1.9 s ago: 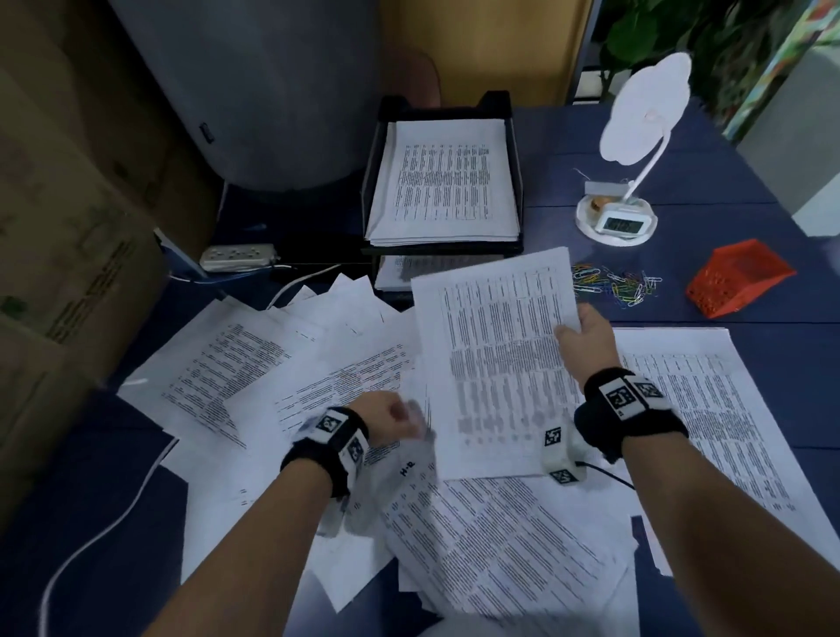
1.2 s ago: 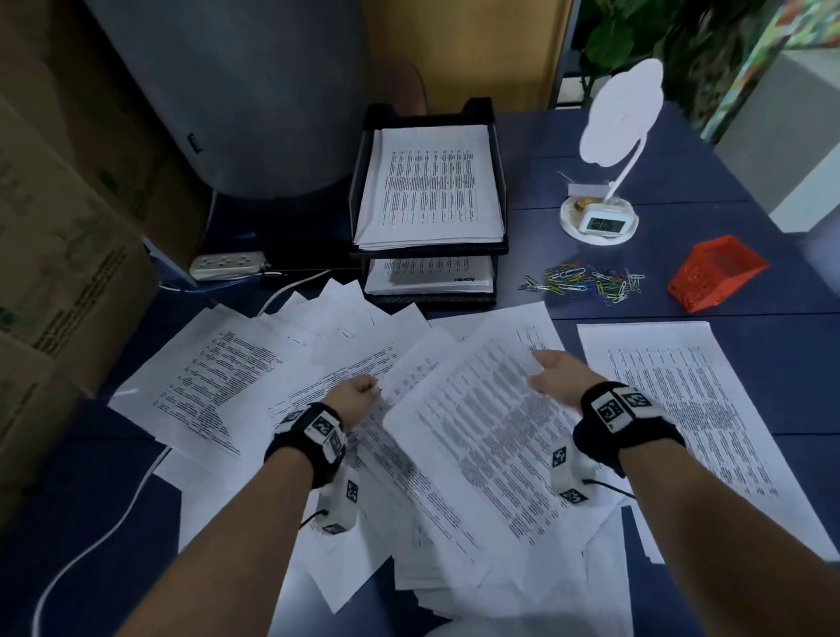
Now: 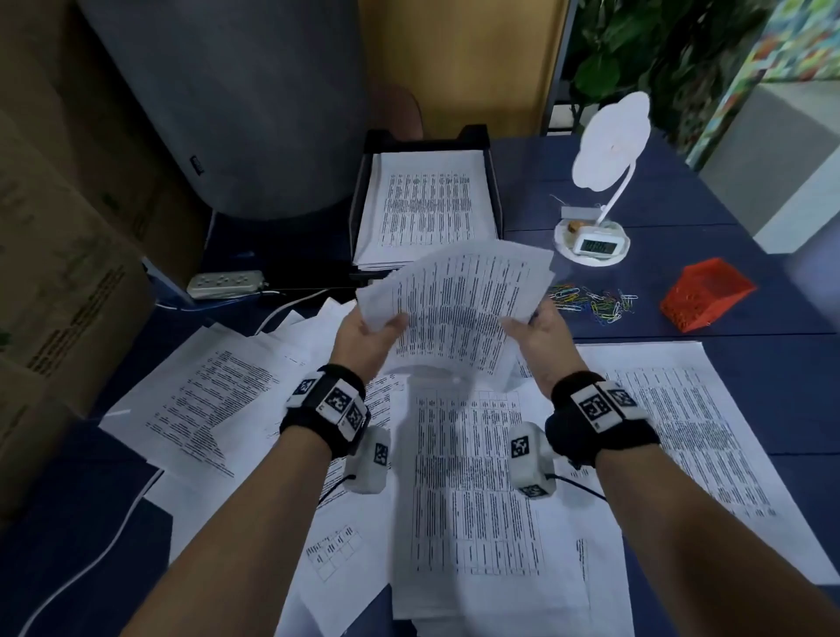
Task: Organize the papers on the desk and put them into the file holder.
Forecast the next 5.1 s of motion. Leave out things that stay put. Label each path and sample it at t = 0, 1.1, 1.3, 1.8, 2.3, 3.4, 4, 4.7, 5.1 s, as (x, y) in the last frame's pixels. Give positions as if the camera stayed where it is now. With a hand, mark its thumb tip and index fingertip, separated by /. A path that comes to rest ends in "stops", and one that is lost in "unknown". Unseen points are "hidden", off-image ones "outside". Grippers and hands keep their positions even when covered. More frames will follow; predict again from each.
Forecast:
stack of printed sheets: (454, 313) (438, 313) (441, 372) (437, 331) (429, 300) stops
stack of printed sheets: (475, 486) (475, 486) (475, 486) (475, 486) (475, 486) (475, 486) (476, 484) (496, 518) (486, 502)
left hand: (407, 310)/(398, 299) (405, 339)/(372, 332) (403, 400)/(381, 390) (392, 353)/(377, 354) (378, 303)/(371, 300) (381, 339)/(384, 339) (433, 396)/(432, 388) (408, 390)/(391, 373) (427, 433)/(421, 418)
right hand: (502, 319)/(506, 296) (490, 347)/(493, 334) (491, 404)/(489, 391) (484, 348)/(489, 341) (470, 305)/(470, 295) (497, 334)/(499, 330) (548, 418)/(565, 392) (550, 444)/(551, 432) (545, 431)/(547, 422)

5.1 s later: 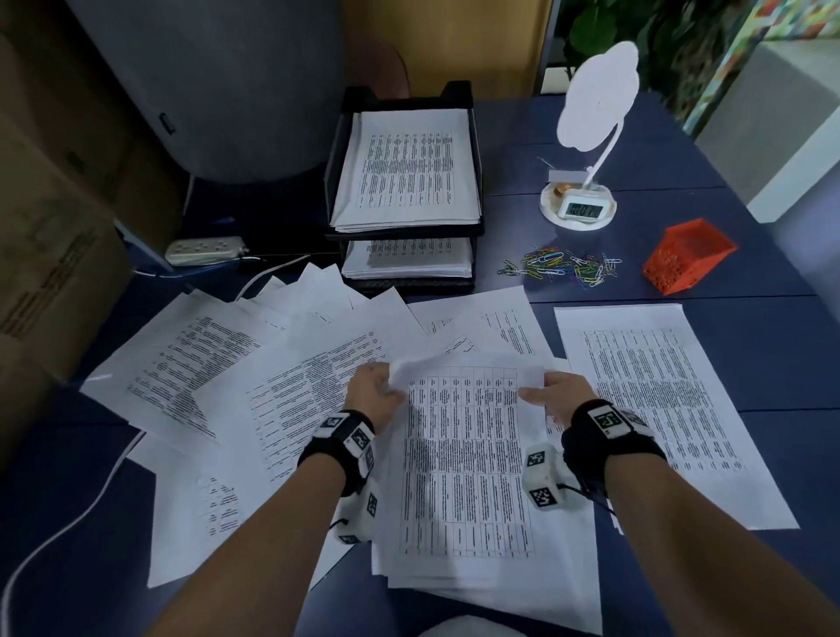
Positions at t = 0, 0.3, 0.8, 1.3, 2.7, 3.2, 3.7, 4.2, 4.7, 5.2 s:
stack of printed sheets: (465, 460) (477, 471) (469, 466) (470, 458) (438, 284) (436, 272) (420, 362) (407, 317) (402, 260) (407, 257)
left hand: (406, 393)/(401, 380) (423, 419)/(424, 401) (405, 400)/(408, 385) (417, 381)/(378, 400) (384, 262)/(369, 252) (376, 262)/(370, 254) (370, 322)/(361, 337) (361, 302)/(337, 308) (355, 282)/(343, 264) (355, 266)/(348, 264)
right hand: (521, 391)/(525, 382) (524, 397)/(535, 386) (522, 392)/(531, 387) (523, 376)/(531, 377) (505, 301)/(503, 265) (498, 301)/(499, 289) (489, 362)/(480, 361) (477, 348)/(469, 341) (454, 280)/(454, 262) (462, 266)/(466, 266)

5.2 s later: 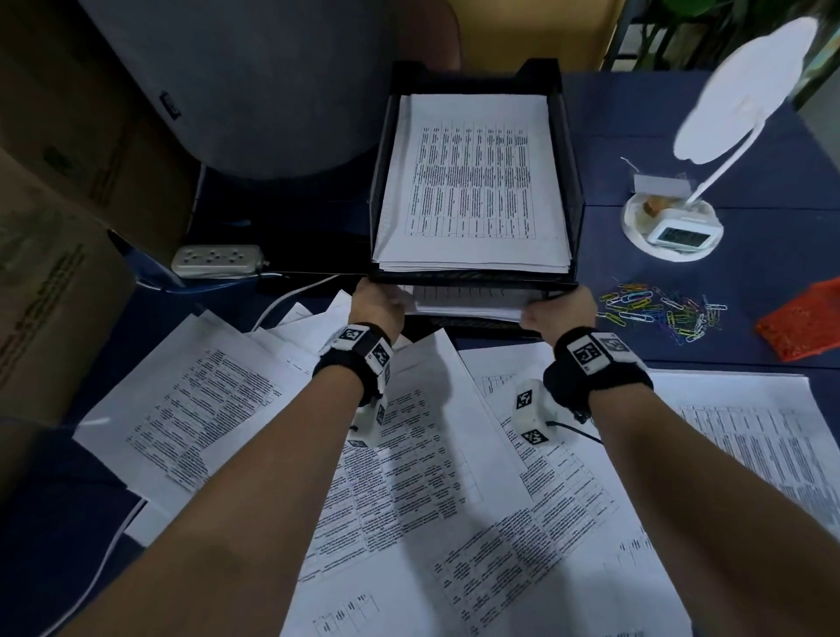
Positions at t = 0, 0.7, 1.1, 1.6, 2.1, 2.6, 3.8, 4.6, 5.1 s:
stack of printed sheets: (466, 302) (483, 309) stops
thin stack of printed sheets: (387, 466) (397, 471) (435, 393) (474, 279) (497, 339) (568, 460) (586, 494) (600, 345) (574, 310)
left hand: (397, 299)/(388, 293) (411, 398)/(403, 365) (368, 327)/(367, 311) (374, 282)/(365, 273) (414, 316)/(406, 299) (453, 423)/(439, 411) (549, 474)/(498, 426) (516, 335)/(484, 291) (496, 305)/(489, 287)
right hand: (531, 309)/(535, 309) (482, 404)/(491, 394) (518, 354)/(512, 352) (555, 314)/(564, 295) (589, 342)/(597, 320) (656, 451)/(649, 432) (655, 486)/(658, 478) (690, 380)/(717, 347) (658, 362)/(672, 333)

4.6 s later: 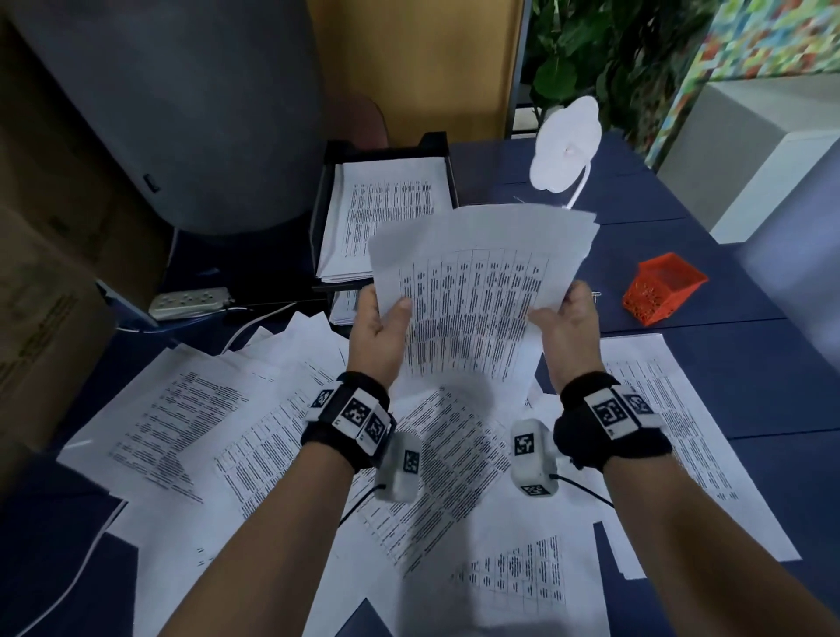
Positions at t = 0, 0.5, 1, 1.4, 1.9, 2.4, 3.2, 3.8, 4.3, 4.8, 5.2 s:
thin stack of printed sheets: (475, 305) (460, 288) (401, 227) (387, 194) (389, 215) stops
printed sheet: (433, 479) (433, 479) (433, 479) (433, 479) (433, 479) (433, 479) (433, 479) (433, 479) (433, 479) (444, 466) (447, 372)
left hand: (406, 295)/(389, 276) (398, 284)/(395, 275) (352, 253)/(336, 255) (336, 268)/(325, 242) (364, 268)/(342, 256) (367, 292)/(353, 273) (444, 452)/(426, 394) (445, 452)/(422, 395) (455, 417)/(422, 379) (448, 411)/(429, 370) (406, 328)/(400, 319)
right hand: (531, 315)/(540, 289) (516, 312)/(519, 290) (480, 306)/(480, 295) (460, 267)/(452, 246) (459, 246)/(449, 242) (462, 271)/(454, 267) (579, 436)/(598, 402) (591, 434)/(594, 410) (549, 414)/(575, 394) (489, 430)/(517, 389) (486, 363)/(501, 350)

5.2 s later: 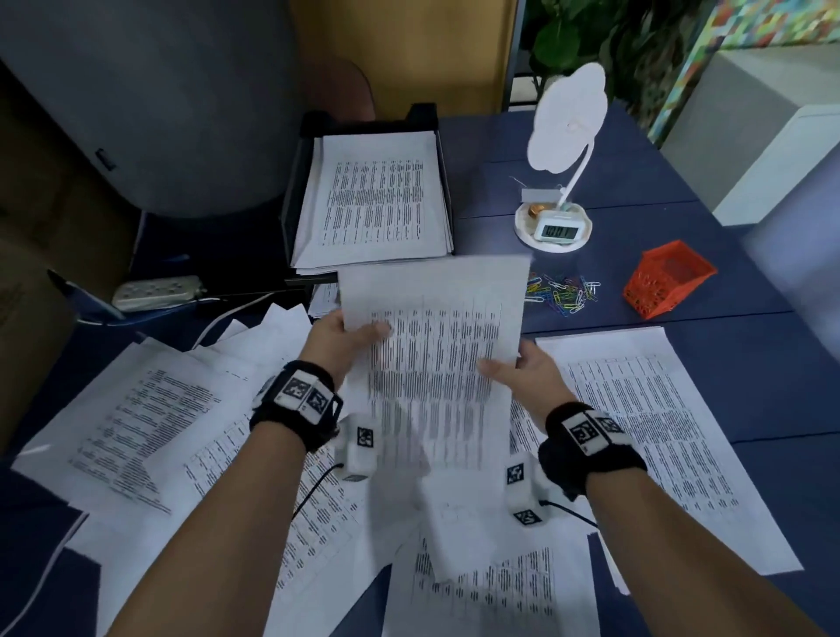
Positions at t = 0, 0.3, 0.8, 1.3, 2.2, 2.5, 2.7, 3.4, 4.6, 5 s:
printed sheet: (430, 381) (418, 270) (367, 207) (371, 194) stops
printed sheet: (522, 433) (522, 433) (522, 433) (522, 433) (522, 433) (522, 433) (522, 433) (522, 433) (472, 425) (446, 413)
left hand: (389, 327)/(382, 316) (349, 282)/(315, 263) (323, 256)/(314, 233) (325, 250)/(319, 215) (343, 263)/(338, 271) (364, 323)/(351, 278) (386, 376)/(381, 341) (427, 399)/(386, 371) (441, 384)/(411, 342) (396, 374)/(387, 354)
right hand: (475, 364)/(492, 349) (464, 314)/(465, 307) (425, 253)/(436, 232) (425, 248)/(427, 236) (443, 267)/(437, 273) (492, 373)/(486, 371) (513, 404)/(510, 387) (507, 429)/(507, 388) (510, 429)/(505, 390) (499, 375)/(519, 360)

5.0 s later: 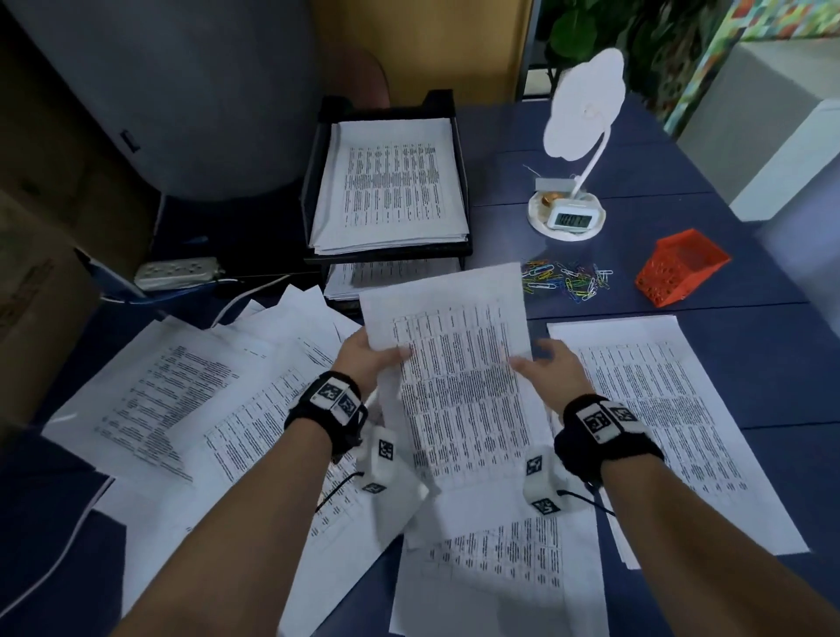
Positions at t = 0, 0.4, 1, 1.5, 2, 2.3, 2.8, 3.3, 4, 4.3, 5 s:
printed sheet: (459, 390) (424, 415) (411, 417) (417, 390) (428, 367) (405, 400) (383, 267) (388, 256) (373, 134) (367, 125) (374, 168)
printed sheet: (269, 433) (280, 485) (247, 464) (239, 414) (335, 396) (360, 381) (306, 238) (322, 233) (306, 96) (305, 89) (328, 134)
left hand: (411, 353)/(401, 335) (319, 351)/(316, 360) (282, 393)/(276, 351) (297, 351)/(284, 345) (367, 323)/(363, 314) (385, 302)/(377, 285) (327, 265)/(319, 255) (331, 267)/(330, 255) (321, 245)/(320, 206) (328, 229)/(317, 178) (331, 240)/(330, 245)
right hand: (511, 356)/(531, 343) (467, 363)/(468, 364) (452, 375)/(462, 372) (461, 355)/(471, 344) (446, 349)/(450, 348) (443, 364)/(449, 350) (460, 279)/(455, 256) (451, 285)/(451, 262) (446, 242)/(442, 230) (451, 211)/(449, 201) (451, 230)/(457, 233)

